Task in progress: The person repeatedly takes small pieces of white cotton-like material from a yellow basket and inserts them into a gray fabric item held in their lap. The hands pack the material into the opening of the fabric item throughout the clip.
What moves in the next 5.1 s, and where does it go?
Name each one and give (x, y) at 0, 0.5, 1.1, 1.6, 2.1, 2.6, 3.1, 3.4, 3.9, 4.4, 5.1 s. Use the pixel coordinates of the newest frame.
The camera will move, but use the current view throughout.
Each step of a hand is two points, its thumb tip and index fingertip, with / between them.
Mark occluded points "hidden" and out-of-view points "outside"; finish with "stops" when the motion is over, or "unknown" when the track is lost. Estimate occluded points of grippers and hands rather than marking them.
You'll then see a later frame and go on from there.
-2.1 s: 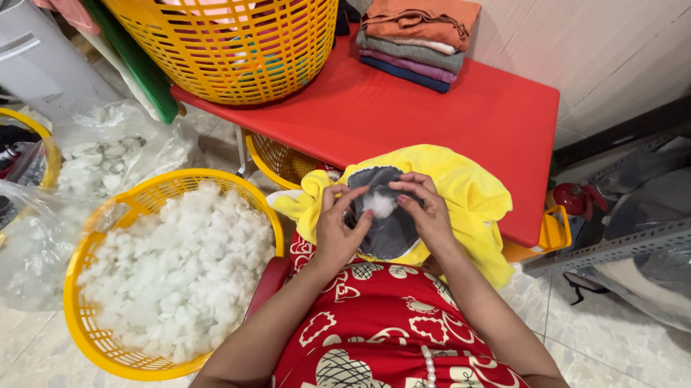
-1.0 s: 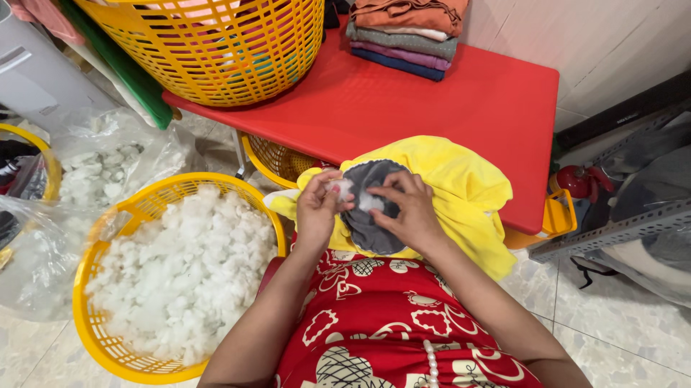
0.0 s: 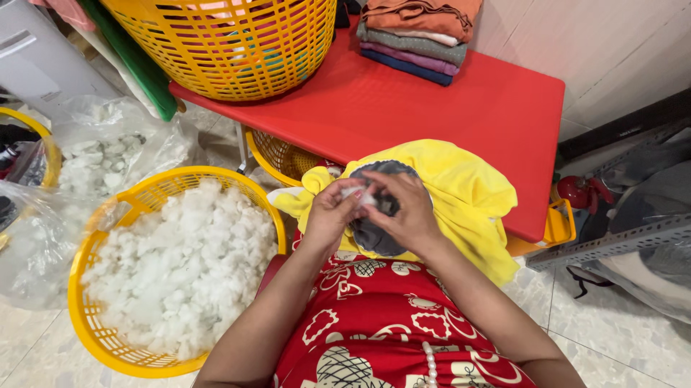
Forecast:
yellow plush fabric item with gray patch: (412, 203) (411, 204) (409, 206) (411, 213) (403, 214) (402, 190) (402, 198) (412, 196) (417, 206) (412, 195) (411, 198)
tuft of white stuffing: (356, 196) (352, 206) (358, 206) (351, 211) (297, 200) hidden hidden hidden hidden hidden hidden
left hand: (360, 192)/(363, 179) (356, 202)/(360, 192) (356, 202)/(361, 193) (356, 205)/(361, 194) (308, 198)/(311, 190) (228, 290)/(202, 268) (248, 306)/(234, 295) (230, 275)/(224, 249) (376, 191)/(378, 186) (360, 195)/(359, 192) (364, 198)/(367, 191)
right hand: (369, 208)/(368, 181) (375, 226)/(375, 210) (378, 212)/(378, 203) (394, 199)/(395, 192) (390, 204)/(385, 190) (401, 191)/(397, 185) (399, 197)/(393, 186) (391, 205)/(386, 190) (376, 214)/(380, 173) (379, 204)/(385, 186) (389, 207)/(390, 192)

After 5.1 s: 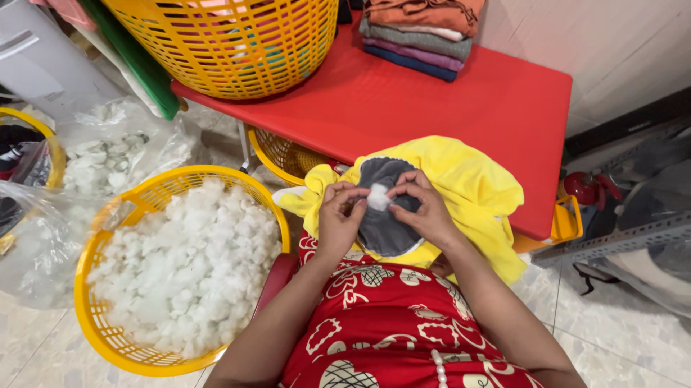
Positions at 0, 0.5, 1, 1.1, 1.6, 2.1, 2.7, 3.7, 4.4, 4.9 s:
left hand: (364, 203)/(367, 195) (371, 212)/(363, 196) (370, 216)/(361, 198) (371, 217)/(361, 197) (373, 218)/(364, 200) (374, 218)/(367, 200) (373, 217)/(365, 200) (395, 250)/(361, 180) (386, 252)/(367, 179) (365, 222)/(362, 177)
right hand: (390, 212)/(390, 197) (388, 206)/(383, 193) (374, 210)/(374, 195) (375, 212)/(372, 194) (382, 207)/(381, 197) (389, 200)/(388, 193) (389, 203)/(388, 195) (392, 199)/(391, 193) (392, 195)/(392, 190) (393, 189)/(391, 184)

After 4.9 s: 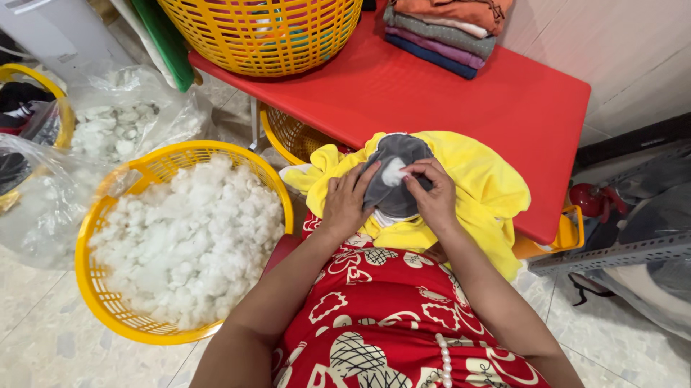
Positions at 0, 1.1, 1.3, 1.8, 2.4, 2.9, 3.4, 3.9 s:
tuft of white stuffing: (393, 172) (404, 175) (397, 180) (393, 169) (379, 162) (381, 178) (371, 168) (358, 173)
left hand: (374, 208)/(377, 162) (374, 194)/(369, 189) (380, 194)/(372, 185) (392, 184)/(392, 171) (368, 170)/(367, 151) (377, 186)/(380, 179) (370, 172)/(371, 163) (359, 173)/(361, 159)
right hand: (406, 177)/(405, 171) (426, 173)/(425, 172) (417, 180)/(415, 176) (404, 183)/(410, 160) (395, 182)/(399, 159) (393, 176)/(396, 165) (422, 163)/(422, 158) (393, 180)/(391, 162)

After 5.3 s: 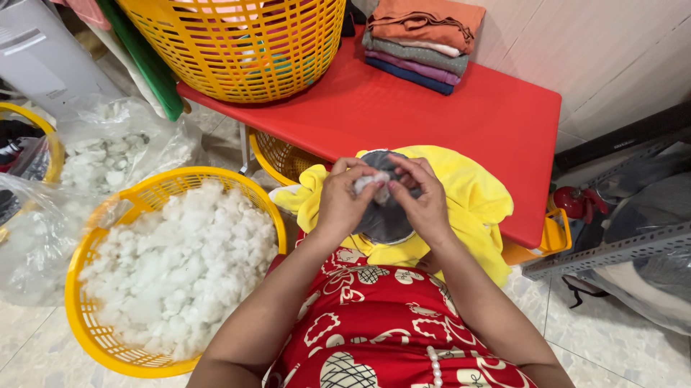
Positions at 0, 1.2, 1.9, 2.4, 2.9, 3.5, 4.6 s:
yellow plush fabric item with gray patch: (408, 205) (399, 196) (398, 195) (408, 196) (415, 200) (411, 203) (408, 200)
tuft of white stuffing: hidden (381, 187) (380, 185) (384, 185) (383, 188) (390, 182) (353, 165)
left hand: (378, 185)/(377, 173) (197, 267)/(189, 265) (236, 276)/(216, 265) (243, 264)/(219, 257) (297, 207)/(286, 185) (373, 221)/(377, 212) (349, 163)/(347, 159)
right hand: (390, 188)/(389, 163) (375, 193)/(368, 181) (378, 193)/(371, 175) (381, 199)/(379, 169) (388, 192)/(385, 174) (411, 168)/(404, 166) (422, 161)/(416, 157)

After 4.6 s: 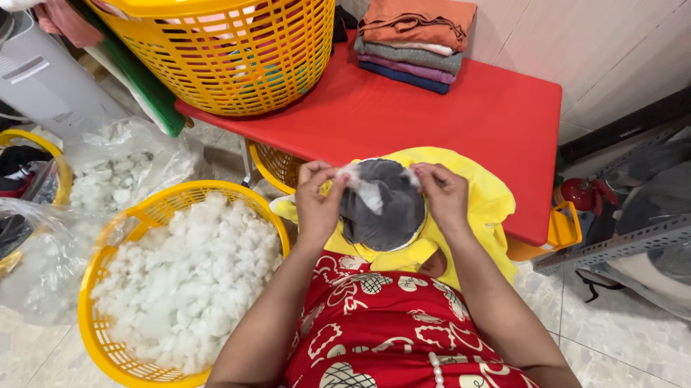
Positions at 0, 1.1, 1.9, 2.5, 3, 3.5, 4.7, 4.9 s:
tuft of white stuffing: (350, 177) (352, 204) (340, 202) (345, 219) (335, 203) (343, 202) hidden hidden
left hand: (346, 176)/(343, 171) (366, 209)/(364, 194) (356, 197)/(354, 201) (359, 215)/(354, 200) (351, 200)/(355, 190) (362, 199)/(362, 202) (184, 287)/(165, 271) (230, 301)/(206, 291)
right hand: (419, 169)/(412, 166) (376, 207)/(376, 195) (370, 202)/(363, 187) (408, 184)/(405, 179) (374, 195)/(367, 182) (382, 202)/(383, 197) (396, 191)/(389, 174) (396, 199)/(390, 181)

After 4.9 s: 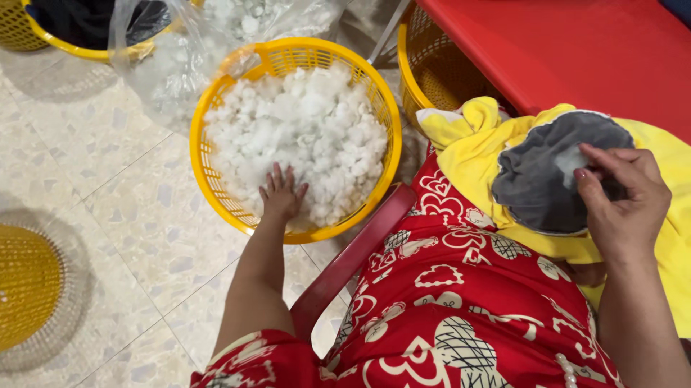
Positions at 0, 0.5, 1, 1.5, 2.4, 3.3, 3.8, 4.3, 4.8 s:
yellow plush fabric item with gray patch: (583, 185) (586, 192) (571, 194) (568, 194) (586, 197) (588, 196) (585, 197) (572, 194) (582, 197)
tuft of white stuffing: (570, 164) (555, 163) (539, 167) (539, 171) (562, 165) (535, 119) (504, 145) (495, 160) (544, 154)
left hand: (308, 184)/(289, 164) (354, 126)/(348, 104) (511, 193)/(524, 149) (507, 195)/(515, 150) (557, 180)/(566, 151) (524, 117)/(525, 118) (502, 147)/(523, 132) (498, 161)/(516, 150) (523, 152)/(540, 135)
right hand: (580, 177)/(590, 152) (574, 175)/(578, 157) (533, 188)/(547, 153) (545, 175)/(552, 169) (564, 185)/(584, 158) (560, 183)/(589, 148) (540, 181)/(564, 146) (599, 165)/(596, 157) (616, 156)/(606, 150)

